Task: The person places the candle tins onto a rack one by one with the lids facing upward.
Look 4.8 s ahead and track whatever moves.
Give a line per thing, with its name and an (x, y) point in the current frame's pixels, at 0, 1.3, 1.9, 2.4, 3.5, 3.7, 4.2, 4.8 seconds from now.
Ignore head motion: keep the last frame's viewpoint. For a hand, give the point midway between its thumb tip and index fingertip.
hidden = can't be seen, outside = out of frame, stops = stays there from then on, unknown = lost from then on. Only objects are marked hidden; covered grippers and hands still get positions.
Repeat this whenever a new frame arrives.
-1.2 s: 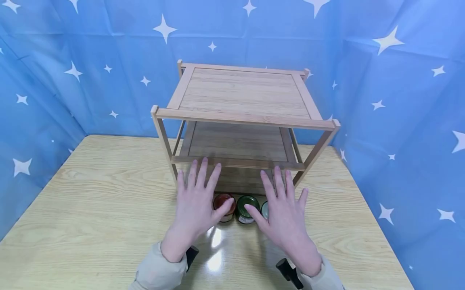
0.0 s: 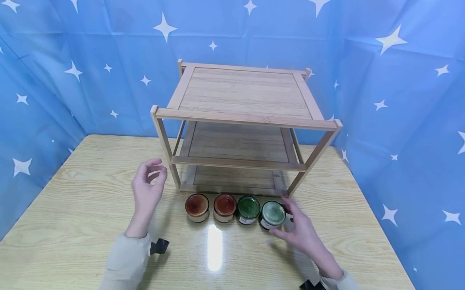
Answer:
green candle jar with pale base: (272, 215) (273, 215) (283, 213) (289, 204) (296, 167) (291, 157) (276, 137) (268, 113)
left hand: (167, 166) (177, 165) stops
right hand: (282, 214) (277, 218) (286, 215) (292, 206) (301, 168) (296, 159) (281, 138) (270, 112)

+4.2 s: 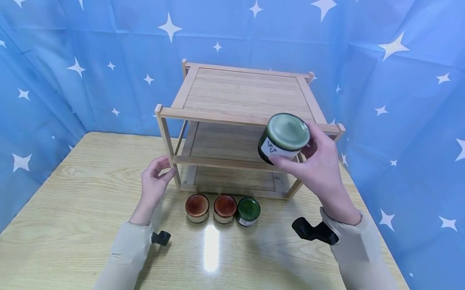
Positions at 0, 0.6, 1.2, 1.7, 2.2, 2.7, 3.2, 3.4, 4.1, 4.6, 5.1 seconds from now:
green candle jar with pale base: (284, 139) (276, 114) (248, 92) (229, 84) (218, 78) (213, 73) (210, 69) (209, 68) (207, 79) (204, 84) (201, 87)
right hand: (285, 141) (275, 114) (251, 92) (234, 84) (222, 78) (219, 74) (219, 67) (219, 65) (210, 67) (207, 75) (203, 78)

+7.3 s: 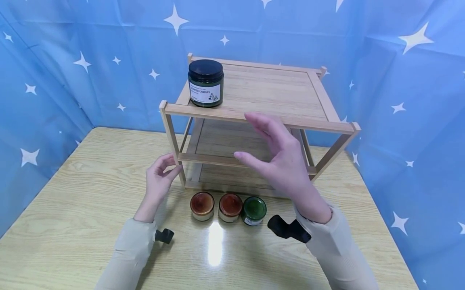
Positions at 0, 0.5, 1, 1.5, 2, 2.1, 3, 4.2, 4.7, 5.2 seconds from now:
dark green candle jar: (254, 210) (254, 210) (254, 210) (254, 210) (254, 210) (254, 210) (254, 211) (256, 212) (261, 209) (268, 203)
right hand: (248, 138) (252, 159) (256, 175) (262, 190) (264, 200) (264, 200) (263, 210) (261, 213) (266, 211) (272, 204)

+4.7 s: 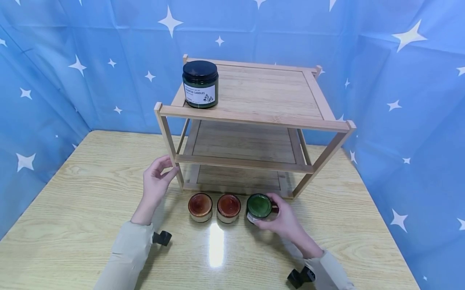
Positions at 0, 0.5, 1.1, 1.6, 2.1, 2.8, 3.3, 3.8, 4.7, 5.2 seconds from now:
dark green candle jar: (259, 209) (266, 202) (275, 194) (279, 185) (283, 170) (288, 146) (282, 118) (269, 101) (255, 80) (256, 73)
right hand: (264, 210) (270, 203) (280, 195) (284, 185) (288, 170) (292, 145) (286, 117) (272, 99) (259, 74) (262, 71)

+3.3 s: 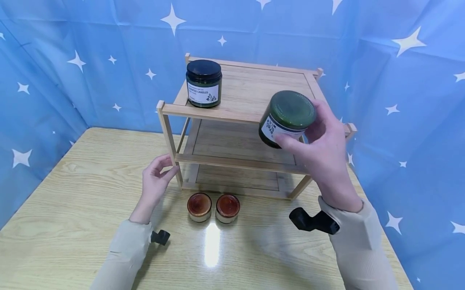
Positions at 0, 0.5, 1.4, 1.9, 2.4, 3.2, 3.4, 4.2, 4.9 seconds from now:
dark green candle jar: (286, 119) (274, 102) (259, 81) (261, 74) (260, 75) (247, 84) (243, 86) stops
right hand: (289, 119) (276, 100) (264, 75) (267, 72) (267, 67) (250, 75) (245, 77) (245, 78) (262, 86)

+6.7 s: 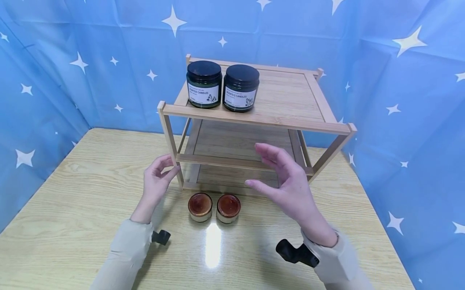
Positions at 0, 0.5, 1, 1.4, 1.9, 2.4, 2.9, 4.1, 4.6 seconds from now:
amber candle jar: (227, 208) (227, 208) (227, 208) (227, 208) (227, 208) (228, 208) (228, 208) (234, 205) (243, 199)
right hand: (258, 167) (250, 184) (239, 195) (238, 199) (235, 206) (235, 209) (235, 211) (240, 206) (248, 200)

